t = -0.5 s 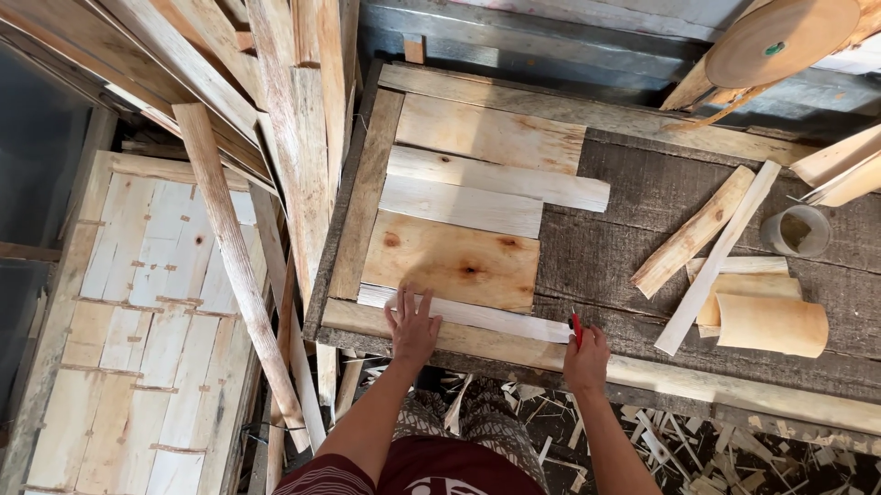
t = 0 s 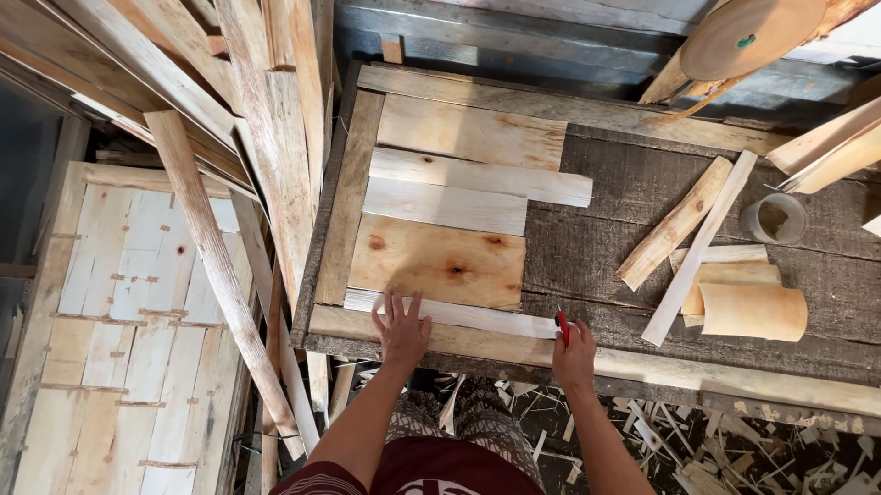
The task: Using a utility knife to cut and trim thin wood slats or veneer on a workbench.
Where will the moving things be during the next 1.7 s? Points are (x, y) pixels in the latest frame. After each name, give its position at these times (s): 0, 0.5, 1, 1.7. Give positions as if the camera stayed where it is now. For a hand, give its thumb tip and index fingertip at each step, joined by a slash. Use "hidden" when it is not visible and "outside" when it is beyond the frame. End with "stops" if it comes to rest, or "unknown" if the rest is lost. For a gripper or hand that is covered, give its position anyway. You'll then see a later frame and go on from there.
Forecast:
red utility knife: (563, 326) (553, 329) (562, 328) (578, 283)
left hand: (428, 318)/(416, 290) (454, 321)/(442, 289) (452, 313)/(457, 302) (475, 283)/(467, 260)
right hand: (559, 333)/(564, 324) (551, 336)/(557, 322) (560, 334)/(566, 319) (575, 288)/(574, 285)

